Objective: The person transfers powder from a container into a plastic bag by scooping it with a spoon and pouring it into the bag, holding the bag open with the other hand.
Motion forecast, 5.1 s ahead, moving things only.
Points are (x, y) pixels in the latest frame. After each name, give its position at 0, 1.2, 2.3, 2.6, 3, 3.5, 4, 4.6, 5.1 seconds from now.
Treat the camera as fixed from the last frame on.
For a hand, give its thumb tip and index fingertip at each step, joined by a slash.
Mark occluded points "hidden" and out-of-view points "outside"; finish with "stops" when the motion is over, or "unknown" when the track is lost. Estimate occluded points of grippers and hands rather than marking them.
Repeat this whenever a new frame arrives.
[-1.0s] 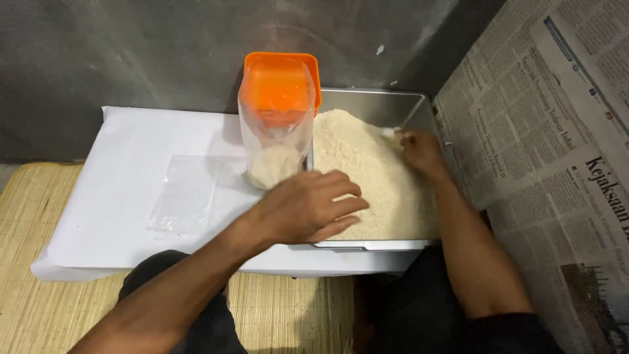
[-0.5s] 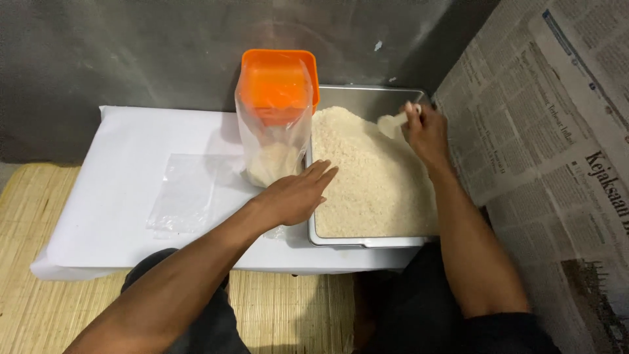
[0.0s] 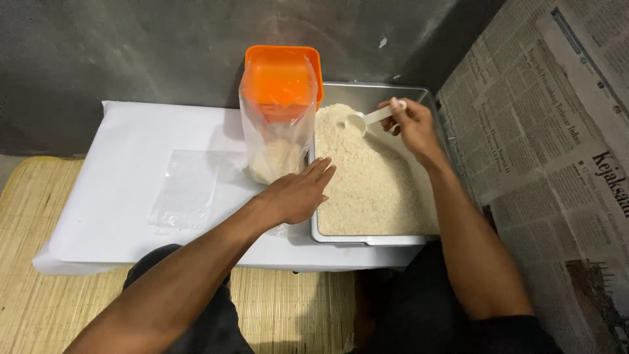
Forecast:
white plastic measuring scoop: (371, 118) (383, 82) (389, 129) (398, 110) (396, 125) (396, 120) (403, 124) (398, 80) (328, 80)
left hand: (322, 196)/(332, 168) (289, 131)/(280, 128) (348, 217)/(357, 198) (333, 206)/(342, 179) (331, 204)/(340, 175) (327, 203)/(337, 175) (338, 204)/(356, 174) (291, 132)/(269, 105) (293, 128)/(289, 123)
right hand: (391, 101)/(382, 107) (435, 85)/(407, 75) (399, 131)/(394, 131) (422, 96)/(409, 104) (402, 132)/(395, 127) (430, 101)/(414, 107) (432, 107)/(418, 113) (445, 81)/(421, 74) (366, 103)/(358, 89)

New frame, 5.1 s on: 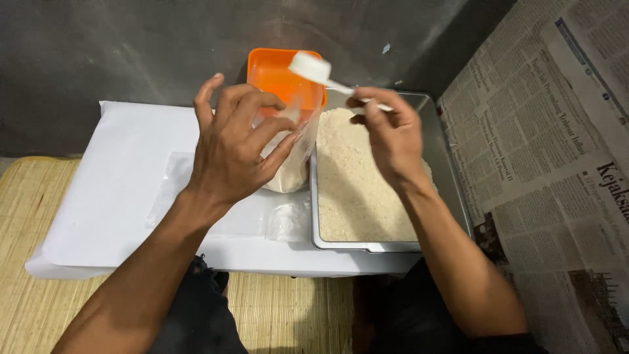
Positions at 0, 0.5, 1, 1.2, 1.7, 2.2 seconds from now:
white plastic measuring scoop: (331, 83) (399, 135) (398, 118) (395, 132) (372, 121) (397, 122)
left hand: (295, 132)/(291, 126) (348, 225)/(359, 195) (322, 206)/(335, 179) (323, 206)/(334, 181) (323, 206)/(333, 182) (330, 210)/(348, 185)
right hand: (370, 107)/(361, 93) (409, 133)/(403, 136) (417, 103)/(405, 112) (401, 134)/(398, 139) (399, 105)/(387, 109) (429, 111)/(416, 113)

